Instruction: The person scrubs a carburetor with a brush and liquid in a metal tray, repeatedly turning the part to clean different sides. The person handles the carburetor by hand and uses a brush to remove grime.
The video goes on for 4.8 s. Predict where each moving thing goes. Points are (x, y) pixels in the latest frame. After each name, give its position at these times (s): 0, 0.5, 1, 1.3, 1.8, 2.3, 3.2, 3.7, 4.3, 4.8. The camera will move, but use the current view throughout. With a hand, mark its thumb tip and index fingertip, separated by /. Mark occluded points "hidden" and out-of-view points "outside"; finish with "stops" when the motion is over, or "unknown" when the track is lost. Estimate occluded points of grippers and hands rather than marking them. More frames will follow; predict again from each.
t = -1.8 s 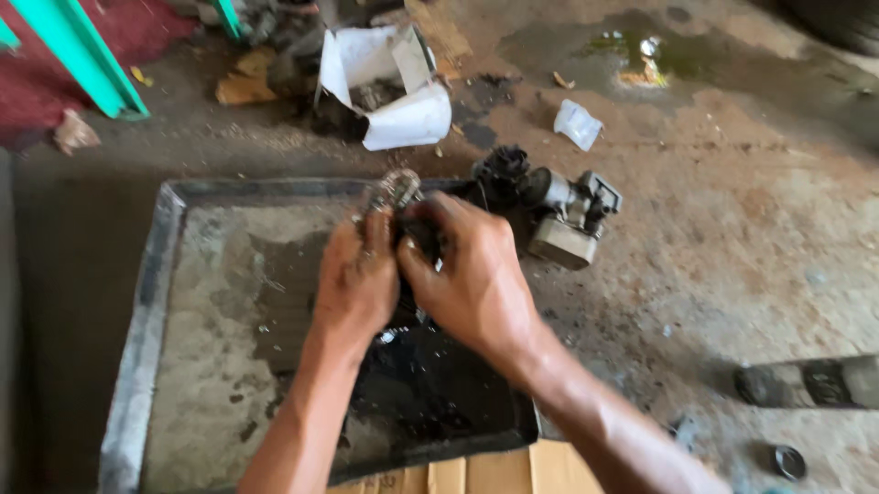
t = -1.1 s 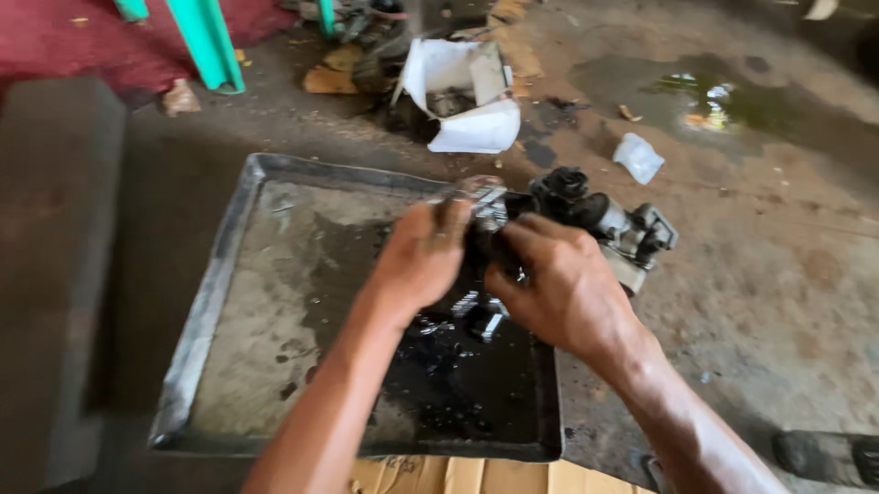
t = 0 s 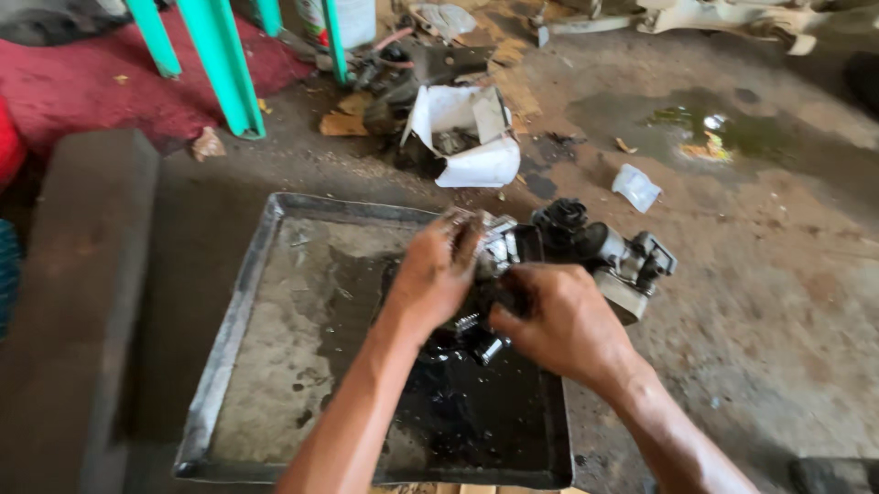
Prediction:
greasy metal carburetor housing: (481, 292) (489, 291) (464, 275) (460, 287) (449, 268) (421, 274) (430, 263) (435, 271) (440, 275) (448, 272)
small black scrubbing brush: (508, 296) (517, 269) (494, 348) (486, 354) (510, 232) (508, 328) (443, 285) (444, 295) (500, 351) (508, 348)
left hand: (480, 225)/(482, 226) (498, 231)/(494, 228) (465, 224)/(450, 223) (457, 211)/(452, 228) (439, 195)/(431, 194) (447, 208)/(396, 207) (450, 177)/(422, 193) (474, 187)/(440, 193) (458, 198)/(447, 208) (476, 192)/(445, 204)
right hand: (495, 298)/(504, 277) (498, 277)/(511, 253) (491, 354)/(493, 329) (491, 371)/(490, 340) (494, 241)/(497, 215) (504, 342)/(505, 319) (432, 313)/(435, 269) (447, 324)/(449, 297) (504, 362)/(512, 330) (501, 359)/(503, 335)

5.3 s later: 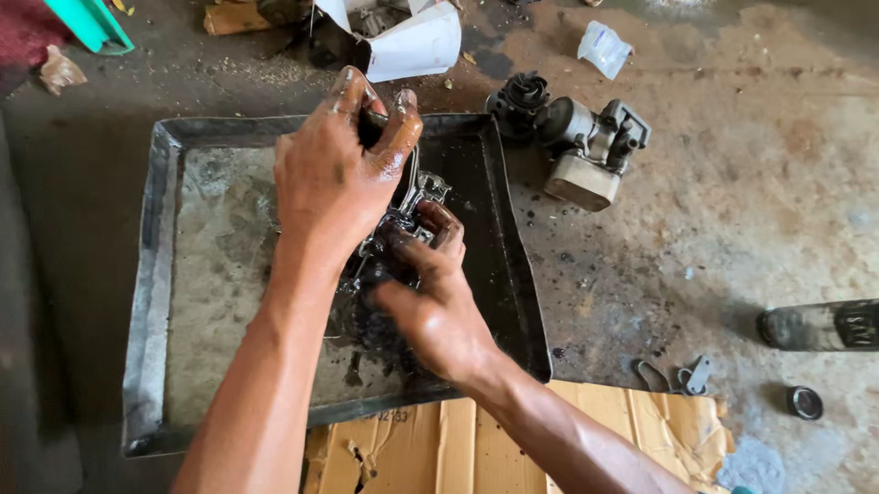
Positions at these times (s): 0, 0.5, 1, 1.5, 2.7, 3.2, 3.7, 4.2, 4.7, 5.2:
greasy metal carburetor housing: (387, 213) (386, 213) (389, 220) (376, 218) (380, 226) (371, 219) (377, 212) (374, 212) (363, 217) (365, 221)
small black scrubbing brush: (380, 272) (394, 254) (430, 275) (469, 282) (414, 188) (458, 285) (424, 254) (425, 263) (449, 301) (438, 216)
left hand: (417, 108)/(372, 118) (416, 105)/(373, 117) (408, 115)/(377, 132) (388, 111)/(357, 134) (412, 114)/(370, 119) (377, 105)/(349, 133) (389, 100)/(355, 118) (395, 96)/(355, 118) (339, 108)/(333, 166) (324, 115)/(313, 155)
right hand: (369, 288)/(372, 231) (386, 288)/(391, 242) (446, 303)/(417, 266) (478, 320)/(475, 296) (407, 223)/(380, 186) (466, 303)/(455, 275) (416, 264)/(419, 241) (414, 258)/(413, 248) (459, 312)/(459, 288) (411, 216)/(415, 202)

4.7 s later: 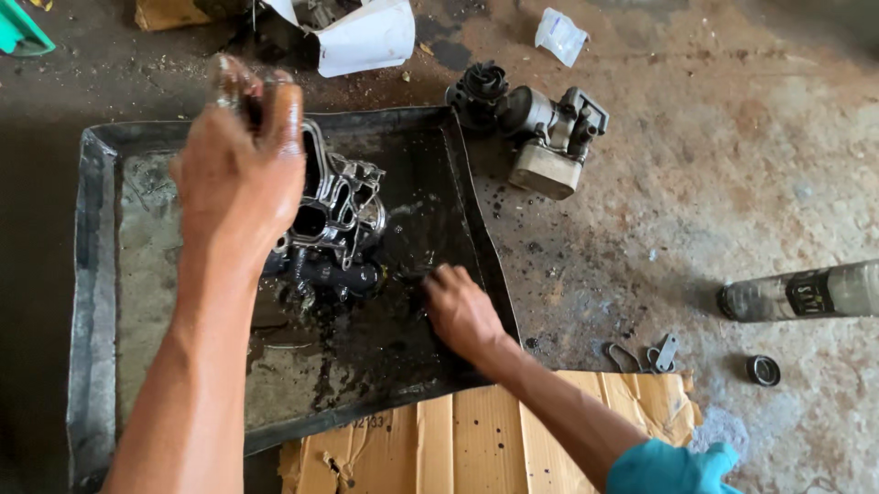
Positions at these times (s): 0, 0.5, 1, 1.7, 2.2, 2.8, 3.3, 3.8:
small black scrubbing brush: (418, 290) (402, 202) (400, 224) (435, 270) (381, 223) (429, 260) (410, 239) (370, 186)
left hand: (285, 87)/(284, 151) (267, 95)/(259, 139) (275, 105)/(275, 150) (273, 100)/(271, 141) (281, 95)/(272, 146) (283, 96)/(271, 138) (291, 91)/(273, 117) (287, 95)/(273, 128)
right hand: (429, 300)/(427, 276) (373, 203)/(377, 189) (377, 206)/(374, 197) (434, 277)/(427, 253) (374, 238)/(361, 229) (437, 271)/(420, 246) (404, 249)/(399, 227) (349, 190)/(357, 176)

